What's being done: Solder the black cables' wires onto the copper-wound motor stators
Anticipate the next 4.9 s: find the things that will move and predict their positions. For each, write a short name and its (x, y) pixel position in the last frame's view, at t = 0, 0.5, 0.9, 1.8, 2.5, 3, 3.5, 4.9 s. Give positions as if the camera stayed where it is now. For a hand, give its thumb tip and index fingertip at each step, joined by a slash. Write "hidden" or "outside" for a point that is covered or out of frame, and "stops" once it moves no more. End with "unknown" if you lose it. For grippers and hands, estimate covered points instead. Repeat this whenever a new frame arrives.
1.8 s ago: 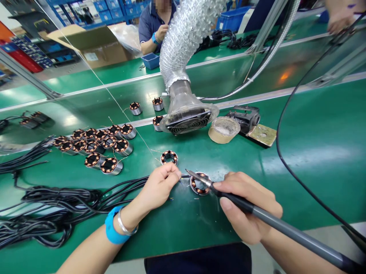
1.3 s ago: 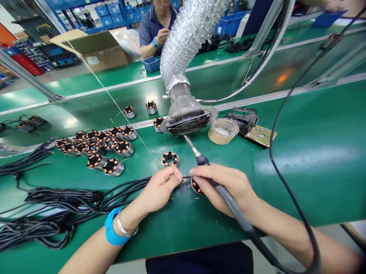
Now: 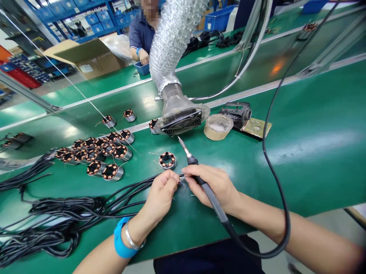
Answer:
soldering iron: (210, 195) (263, 193) (259, 188) (263, 214) (251, 201) (215, 200) (211, 206) (271, 214)
black cable: (129, 205) (130, 215) (131, 216) (131, 215) (131, 215) (129, 216) (128, 217) (131, 215)
left hand: (180, 173)/(175, 184) (180, 177)/(176, 188) (179, 177)/(177, 189) (180, 177)/(178, 189) (181, 177)/(178, 191) (184, 184)/(183, 196) (185, 180)/(181, 196) (182, 180)/(184, 192)
right hand: (191, 176)/(183, 173) (227, 186)/(216, 176) (226, 184)/(217, 179) (229, 202)/(216, 193) (221, 189)/(216, 174) (198, 184)/(188, 188) (195, 187)/(183, 188) (234, 203)/(222, 192)

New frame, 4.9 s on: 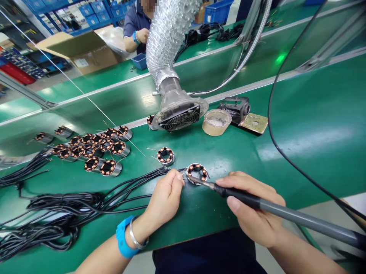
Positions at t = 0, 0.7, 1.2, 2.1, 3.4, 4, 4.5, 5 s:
soldering iron: (266, 205) (262, 216) (267, 227) (272, 173) (214, 184) (211, 183) (212, 188) (244, 189)
copper-wound motor stator: (197, 174) (197, 174) (197, 174) (197, 174) (195, 172) (193, 176) (200, 180) (220, 209)
black cable: (129, 209) (129, 210) (129, 210) (130, 210) (121, 209) (123, 211) (117, 212) (152, 202)
left hand: (180, 175)/(182, 187) (181, 175)/(183, 187) (181, 175)/(182, 187) (182, 176)/(183, 188) (187, 177)/(188, 186) (181, 178)/(183, 185) (168, 173)/(175, 175) (162, 162)/(167, 161)
right hand: (230, 196)/(219, 186) (225, 202)/(213, 193) (234, 210)/(220, 195) (239, 158)/(237, 145) (195, 177)/(190, 175) (192, 177)/(184, 171) (195, 179)/(187, 176) (220, 185)/(217, 178)

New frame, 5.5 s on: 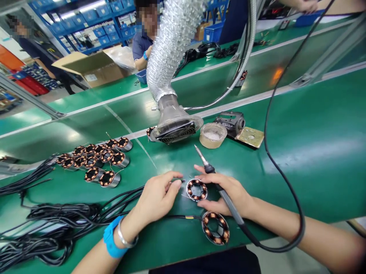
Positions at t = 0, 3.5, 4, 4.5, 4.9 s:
black cable: (130, 199) (133, 202) (136, 204) stops
black cable: hidden (120, 200) (104, 198) (124, 198) (125, 196)
left hand: (180, 184)/(184, 182) (76, 224)/(83, 211) (78, 203)/(86, 191) (118, 202)/(124, 202) (127, 196)/(128, 190)

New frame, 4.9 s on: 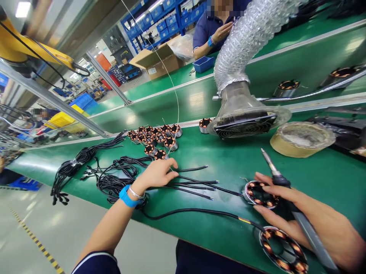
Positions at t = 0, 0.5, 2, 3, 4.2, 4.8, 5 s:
soldering iron: (299, 215) hidden (280, 198) (297, 188) outside outside outside
copper-wound motor stator: (261, 195) hidden (259, 188) (264, 180) stops
black cable: (192, 181) (190, 181) (179, 182) (178, 181) (174, 177) stops
left hand: (175, 173)/(175, 169) (172, 178)/(172, 175) (235, 178)/(236, 186) (242, 178)/(237, 185) (232, 166)/(230, 172) stops

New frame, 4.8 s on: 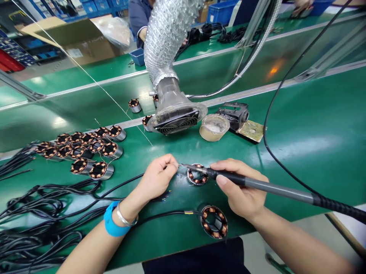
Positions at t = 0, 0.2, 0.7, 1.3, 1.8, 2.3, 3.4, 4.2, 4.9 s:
soldering iron: (252, 183) (252, 193) (258, 202) (259, 201) (211, 184) (215, 183) (211, 179) (260, 203) (262, 187)
black cable: (100, 212) (101, 211) (101, 211) (102, 210) (97, 213) (101, 210) (112, 205) (115, 210) (120, 208)
left hand: (176, 164)/(174, 172) (176, 165)/(174, 172) (176, 165)/(175, 172) (176, 165)/(175, 172) (183, 171)/(179, 180) (182, 171)/(177, 177) (182, 171)/(177, 181) (178, 174)/(177, 181) (179, 174)/(179, 183)
right hand: (218, 174)/(213, 169) (215, 180)/(209, 174) (220, 186)/(212, 177) (220, 183)/(214, 174) (190, 170)/(180, 171) (193, 175)/(186, 169) (192, 173)/(184, 167) (223, 182)/(218, 165) (227, 180)/(221, 175)

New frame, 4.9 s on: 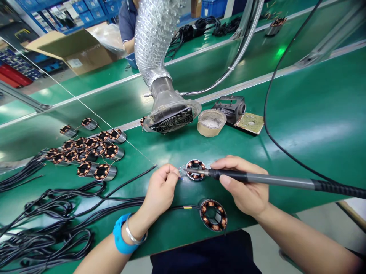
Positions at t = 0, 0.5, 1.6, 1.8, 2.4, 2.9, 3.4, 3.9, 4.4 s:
soldering iron: (254, 178) (256, 201) (229, 193) (206, 187) (210, 200) (214, 189) (221, 186) (265, 188) (214, 190)
right hand: (221, 173)/(214, 169) (220, 190)/(207, 182) (201, 174)/(191, 168) (189, 174)/(178, 173) (192, 181)/(180, 179) (193, 176)/(187, 170) (200, 172)/(193, 163) (230, 178)/(222, 172) (193, 173)/(184, 170)

